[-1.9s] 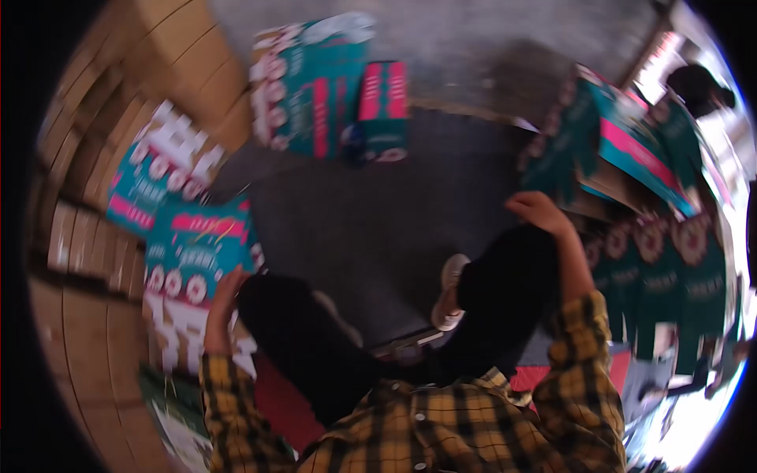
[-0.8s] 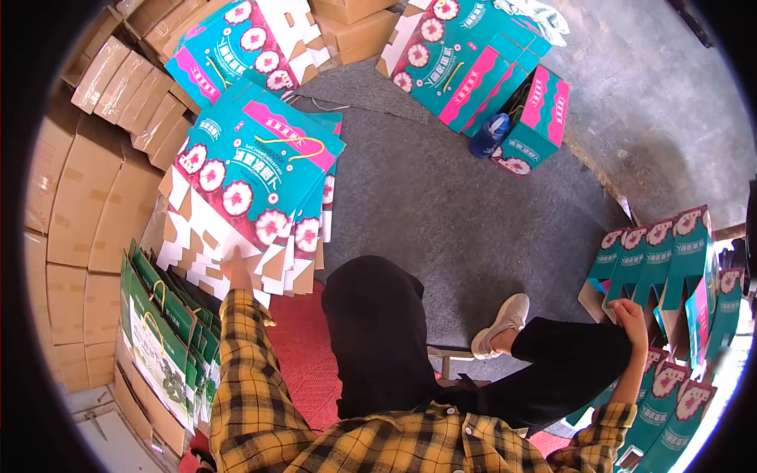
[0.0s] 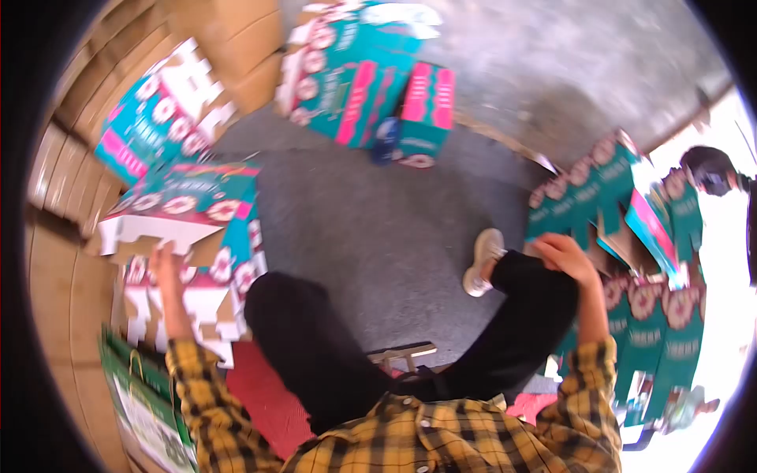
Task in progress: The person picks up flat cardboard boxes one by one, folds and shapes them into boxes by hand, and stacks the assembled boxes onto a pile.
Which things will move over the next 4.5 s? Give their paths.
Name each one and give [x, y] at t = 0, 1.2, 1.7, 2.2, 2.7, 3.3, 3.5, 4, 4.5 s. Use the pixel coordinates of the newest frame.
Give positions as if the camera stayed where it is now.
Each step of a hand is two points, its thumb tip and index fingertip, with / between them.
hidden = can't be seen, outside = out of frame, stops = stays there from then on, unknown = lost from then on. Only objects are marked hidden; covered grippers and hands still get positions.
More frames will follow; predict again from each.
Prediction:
teal and pink cardboard gift box: [180, 210] [572, 270] [577, 276] [531, 275] [532, 264] [535, 265] [546, 261] [535, 250] [538, 243]
left hand: [174, 243]/[172, 240] [519, 303]/[510, 300] [503, 305]/[494, 299] [472, 292]/[463, 281] [477, 281]/[481, 240] [482, 270]/[491, 231] [471, 278]/[489, 243] [471, 294]/[499, 265] [478, 294]/[501, 262]
right hand: [537, 242]/[537, 250] [640, 278]/[648, 265] [550, 263]/[550, 243] [500, 261]/[497, 241] [508, 253]/[496, 248] [514, 244]/[506, 239] [533, 224]/[527, 220] [525, 212]/[522, 215] [532, 212]/[526, 213]

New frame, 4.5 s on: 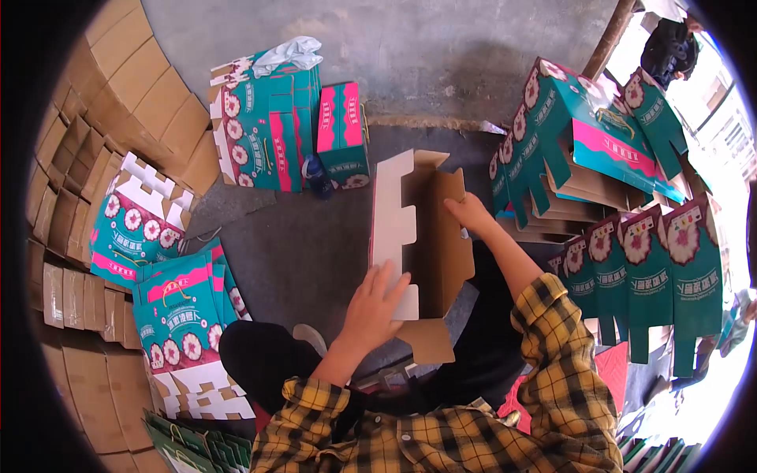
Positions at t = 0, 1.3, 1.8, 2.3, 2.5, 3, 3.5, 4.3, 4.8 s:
teal and pink cardboard gift box: [420, 246] [413, 243] [413, 245] [362, 246] [355, 249] [342, 249] [344, 251] [351, 264] [352, 244]
left hand: [399, 309]/[407, 272] [392, 315]/[386, 295] [436, 313]/[432, 282] [332, 305]/[338, 282] [333, 295]/[322, 276] [343, 290]/[321, 263] [345, 289]/[329, 269] [261, 268]/[289, 277] [266, 271]/[288, 266]
right hand: [445, 200]/[446, 201] [436, 181]/[423, 171] [440, 189]/[430, 180] [435, 221]/[436, 224] [433, 225]/[430, 227] [396, 256]/[374, 221] [392, 256]/[378, 235] [419, 190]/[415, 210] [433, 181]/[416, 197]

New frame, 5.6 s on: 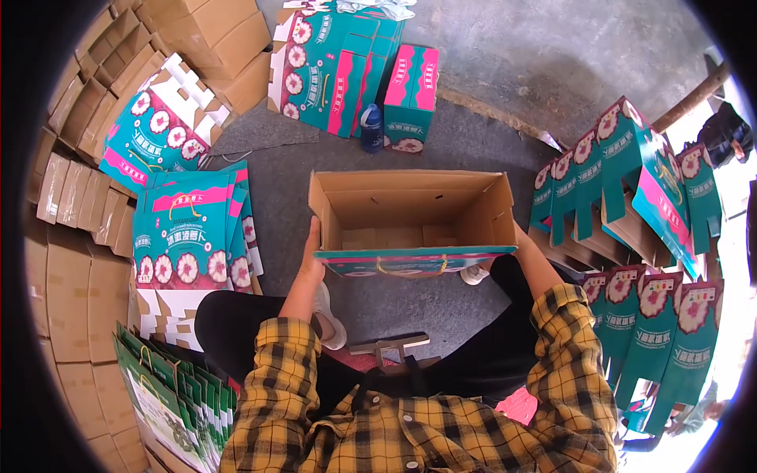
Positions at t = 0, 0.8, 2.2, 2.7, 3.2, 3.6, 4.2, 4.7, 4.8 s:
teal and pink cardboard gift box: [412, 222] [409, 234] [400, 238] [405, 238] [407, 239] [409, 239] [406, 240] [401, 232] [407, 218]
left hand: [313, 217]/[327, 209] [364, 230]/[345, 215] [337, 222]/[340, 224] [359, 248]/[328, 218] unknown
right hand: [486, 202]/[473, 203] [456, 211]/[464, 207] [456, 236]/[454, 196] [454, 235]/[454, 197] [485, 205]/[493, 205] [469, 243]/[485, 228] [463, 247]/[470, 233] [466, 231]/[476, 212] [480, 216]/[489, 191]

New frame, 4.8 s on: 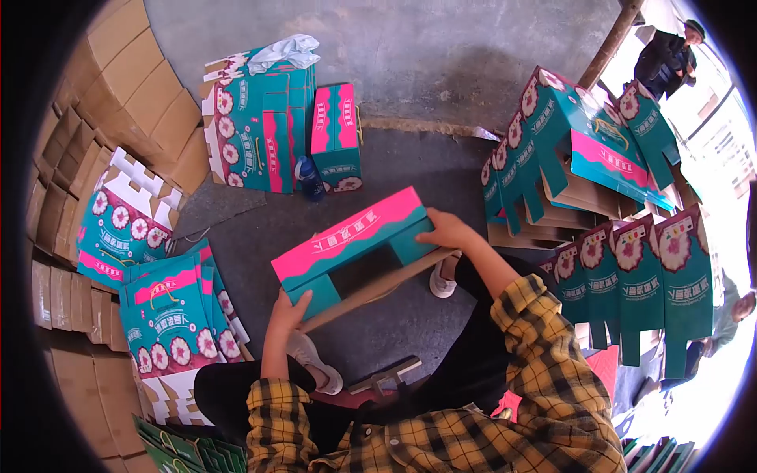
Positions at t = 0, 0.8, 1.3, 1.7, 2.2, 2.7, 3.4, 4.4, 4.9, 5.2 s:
teal and pink cardboard gift box: [357, 257] [602, 128] [618, 128] [621, 126] [634, 132] [604, 121] stops
teal and pink cardboard gift box: [172, 337] [172, 337] [172, 337] [172, 337] [172, 337] [172, 337] [172, 337] [166, 347] [122, 295] [268, 273]
left hand: [310, 287]/[296, 280] [549, 122]/[531, 84] [573, 109]/[559, 83] [582, 104]/[574, 77] [582, 143]/[574, 111] [381, 319]/[381, 288] [214, 342]/[216, 337] [191, 368]/[197, 369] [142, 296]/[146, 288] [314, 324]/[309, 317]
right hand: [418, 236]/[423, 209] [641, 181]/[656, 172] [650, 173]/[667, 173] [649, 162]/[663, 162] [655, 171]/[669, 161] [546, 162]/[550, 133] [417, 272]/[402, 255] [396, 282]/[389, 268] [306, 256]/[303, 245] [269, 301]/[281, 262]

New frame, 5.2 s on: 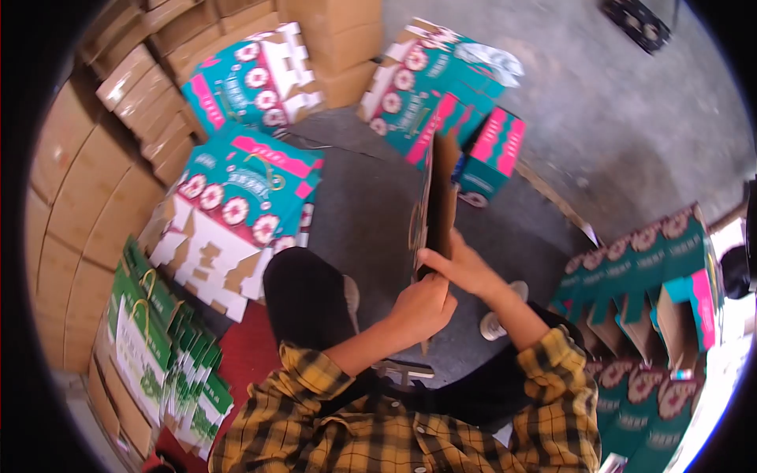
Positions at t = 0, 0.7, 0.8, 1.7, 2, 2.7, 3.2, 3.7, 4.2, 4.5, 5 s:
teal and pink cardboard gift box: [435, 225] [480, 260] [483, 262] [509, 266] [505, 265] [511, 269] [510, 269] [501, 262] [481, 244] [467, 239] [457, 243]
left hand: [445, 289]/[439, 281] [486, 276]/[467, 265] [484, 267]/[472, 251] [452, 310]/[490, 278] [452, 314]/[488, 284] [470, 335]/[480, 303] [487, 325]/[493, 301] [464, 307]/[472, 293] [435, 255]/[428, 227] [438, 274]/[441, 244] [436, 273]/[435, 248]
right hand: [430, 247]/[441, 224] [489, 260]/[482, 252] [489, 261]/[482, 252] [551, 239]/[567, 220] [545, 235]/[548, 226] [542, 228]/[539, 212] [535, 234]/[536, 226] [546, 258]/[550, 262] [514, 257]/[520, 233] [488, 269]/[488, 237] [485, 270]/[480, 243]

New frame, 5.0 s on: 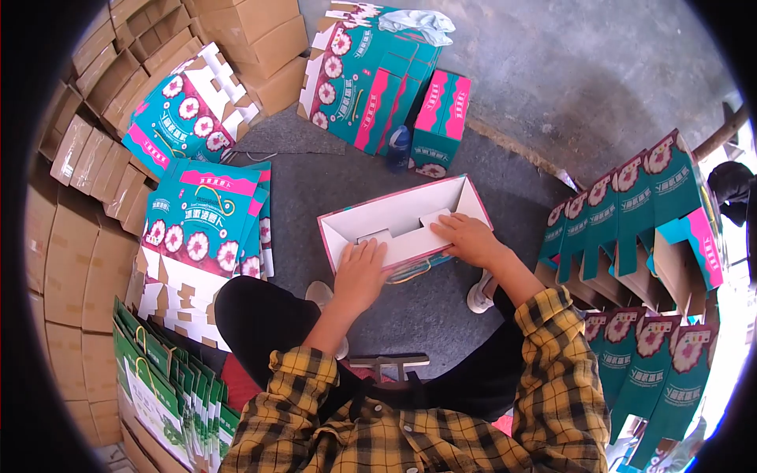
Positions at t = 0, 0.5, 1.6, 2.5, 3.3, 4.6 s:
teal and pink cardboard gift box: [405, 231] [408, 232] [416, 212] [429, 251] [427, 248] [411, 251]
left hand: [389, 268]/[382, 242] [387, 267]/[378, 239] [336, 234]/[344, 230] [350, 221]/[357, 220] [387, 246]/[374, 229] [371, 252]/[353, 228]
right hand: [446, 251]/[433, 223] [457, 237]/[457, 220] [505, 211]/[488, 214] [489, 225]/[488, 231] [465, 242]/[469, 219] [468, 257]/[469, 219]

